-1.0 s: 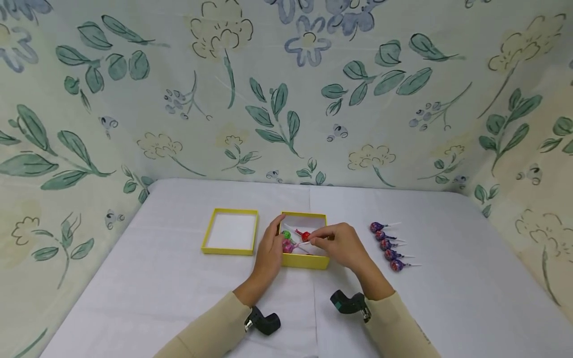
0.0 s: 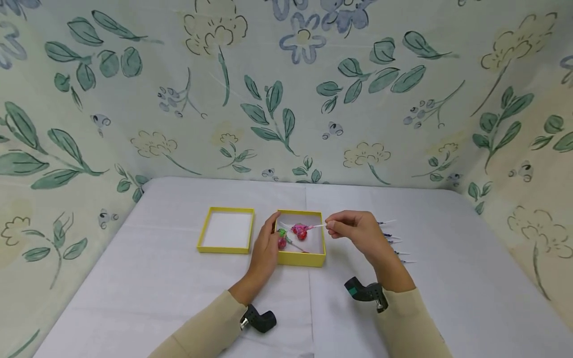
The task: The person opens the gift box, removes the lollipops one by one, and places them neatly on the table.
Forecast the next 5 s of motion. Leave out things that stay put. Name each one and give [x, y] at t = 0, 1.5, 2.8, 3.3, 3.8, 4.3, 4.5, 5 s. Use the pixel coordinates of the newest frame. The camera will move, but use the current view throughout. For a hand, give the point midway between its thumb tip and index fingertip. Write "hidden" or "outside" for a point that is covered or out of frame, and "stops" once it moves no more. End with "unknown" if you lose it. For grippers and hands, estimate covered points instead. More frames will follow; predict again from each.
pink lollipop: [300, 229] [346, 212] [338, 223] stops
right hand: [332, 223] [378, 209] [366, 219] [369, 219] [371, 219] [369, 219] stops

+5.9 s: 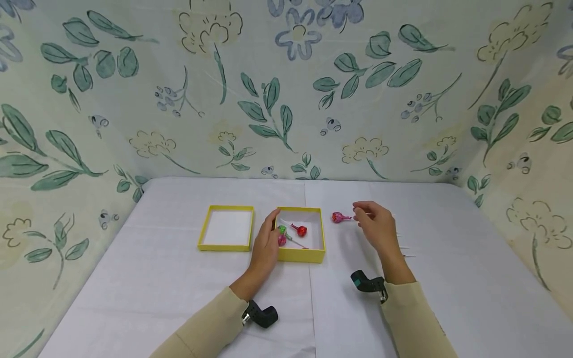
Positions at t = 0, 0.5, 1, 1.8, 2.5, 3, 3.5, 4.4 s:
pink lollipop: [281, 240] [281, 240] [281, 240] [281, 240] [282, 240] [290, 242] [295, 245] [299, 244]
right hand: [360, 206] [349, 205] [323, 214] [296, 229] [292, 233] [296, 231] [299, 229] [305, 226]

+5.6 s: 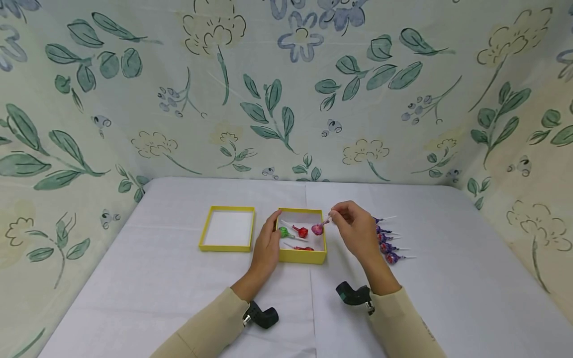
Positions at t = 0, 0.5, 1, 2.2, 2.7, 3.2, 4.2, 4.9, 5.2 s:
pink lollipop: [319, 229] [319, 224] [321, 222] [345, 221] [339, 226] [339, 229] [344, 230] stops
right hand: [337, 211] [344, 210] [346, 210] [373, 211] [367, 218] [366, 221] [374, 223] stops

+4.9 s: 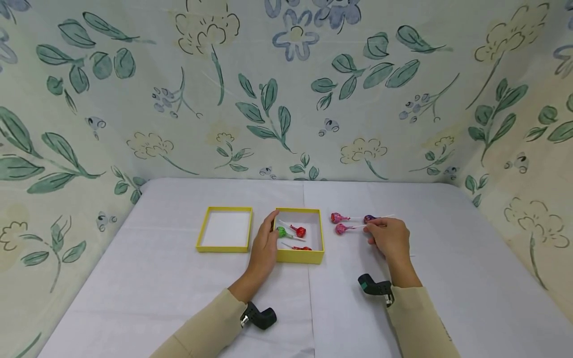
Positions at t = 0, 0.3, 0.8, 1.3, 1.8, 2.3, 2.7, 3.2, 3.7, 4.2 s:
right hand: [375, 224] [375, 225] [375, 224] [381, 215] [362, 215] [340, 218] [323, 222] [307, 225] [309, 245] [307, 251]

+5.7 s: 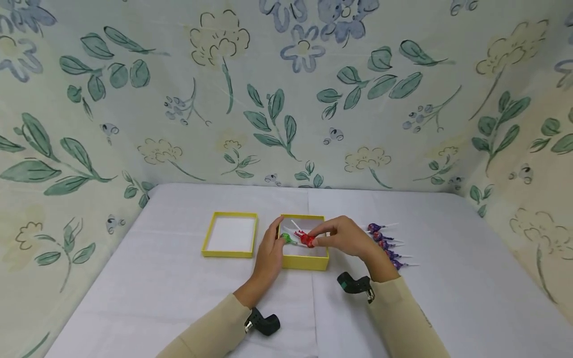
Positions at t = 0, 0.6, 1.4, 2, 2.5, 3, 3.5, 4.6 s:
red lollipop: [310, 242] [318, 227] [331, 233] [343, 225] [350, 223] [350, 222] [357, 233] [348, 248]
right hand: [315, 241] [324, 226] [337, 227] [349, 221] [359, 221] [363, 219] [369, 219] [368, 237]

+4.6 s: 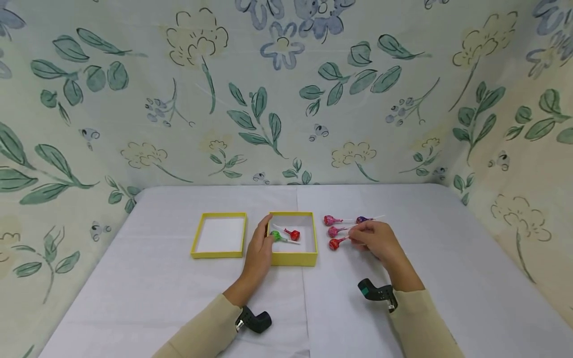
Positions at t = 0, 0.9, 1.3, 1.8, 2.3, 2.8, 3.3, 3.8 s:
right hand: [355, 232] [365, 232] [365, 233] [370, 233] [369, 232] [357, 228] [337, 222] [313, 215]

